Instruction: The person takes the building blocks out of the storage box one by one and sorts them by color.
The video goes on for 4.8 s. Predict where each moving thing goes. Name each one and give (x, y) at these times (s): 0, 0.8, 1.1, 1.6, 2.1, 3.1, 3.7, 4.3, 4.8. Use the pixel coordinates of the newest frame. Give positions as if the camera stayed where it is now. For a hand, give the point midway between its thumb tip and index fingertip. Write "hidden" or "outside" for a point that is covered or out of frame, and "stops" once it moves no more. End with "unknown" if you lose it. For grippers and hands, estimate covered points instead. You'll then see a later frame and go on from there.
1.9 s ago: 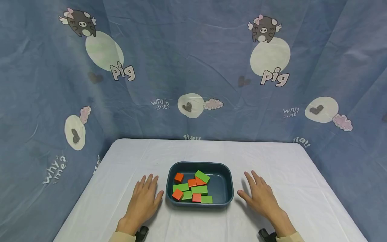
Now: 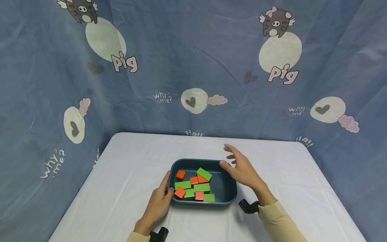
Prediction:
green rectangular block: (204, 175) (204, 175) (204, 175) (204, 175) (205, 174) (209, 175) (210, 173) (218, 161) (237, 157)
right hand: (215, 153) (200, 155) (198, 167) (198, 174) (199, 175) (204, 176) (206, 173) (213, 162) (231, 158)

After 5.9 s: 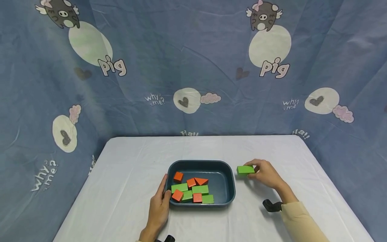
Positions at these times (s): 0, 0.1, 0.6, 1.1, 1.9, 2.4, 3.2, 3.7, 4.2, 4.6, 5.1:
right hand: (239, 171) (239, 171) (238, 174) (238, 175) (240, 164) (233, 156) (213, 150) (200, 151) (194, 157) (191, 159) (191, 164)

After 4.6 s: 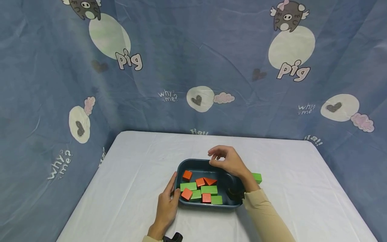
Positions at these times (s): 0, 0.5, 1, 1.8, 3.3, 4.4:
right hand: (203, 158) (202, 163) (201, 173) (205, 180) (203, 181) (203, 177)

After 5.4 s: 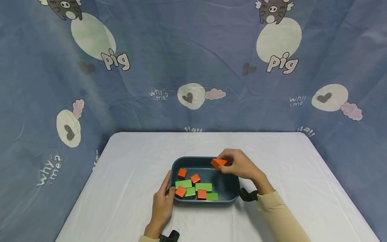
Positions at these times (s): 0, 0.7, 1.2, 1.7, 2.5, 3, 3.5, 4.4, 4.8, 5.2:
orange triangular block: (219, 163) (242, 168) (252, 179) (255, 192) (253, 197) stops
right hand: (213, 165) (234, 169) (242, 179) (244, 190) (243, 196) (245, 191) (246, 177) (226, 159) (215, 155) (205, 154)

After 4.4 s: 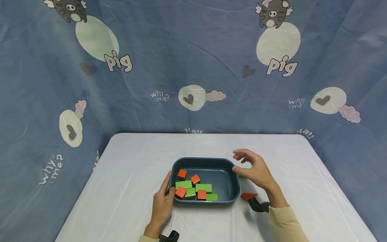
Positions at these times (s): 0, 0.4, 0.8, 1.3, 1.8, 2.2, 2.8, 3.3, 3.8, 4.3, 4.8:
orange cube block: (195, 179) (195, 179) (195, 179) (195, 179) (195, 179) (195, 179) (195, 179) (195, 179) (196, 179) (196, 176) (196, 171)
right hand: (226, 160) (216, 156) (206, 154) (196, 155) (190, 160) (189, 165) (188, 171) (189, 175) (190, 177) (189, 177) (190, 172)

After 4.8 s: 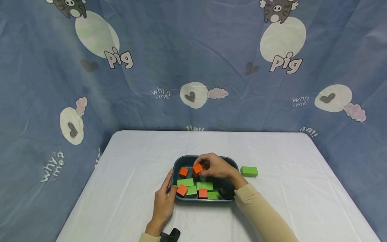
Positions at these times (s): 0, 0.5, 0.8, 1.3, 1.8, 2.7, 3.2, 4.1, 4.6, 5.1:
orange cube block: (198, 169) (204, 165) (211, 164) (229, 162) (249, 164) (273, 178) (273, 189) (272, 196) stops
right hand: (191, 170) (197, 167) (204, 165) (221, 162) (240, 165) (264, 178) (265, 189) (262, 195) (261, 194) (265, 180)

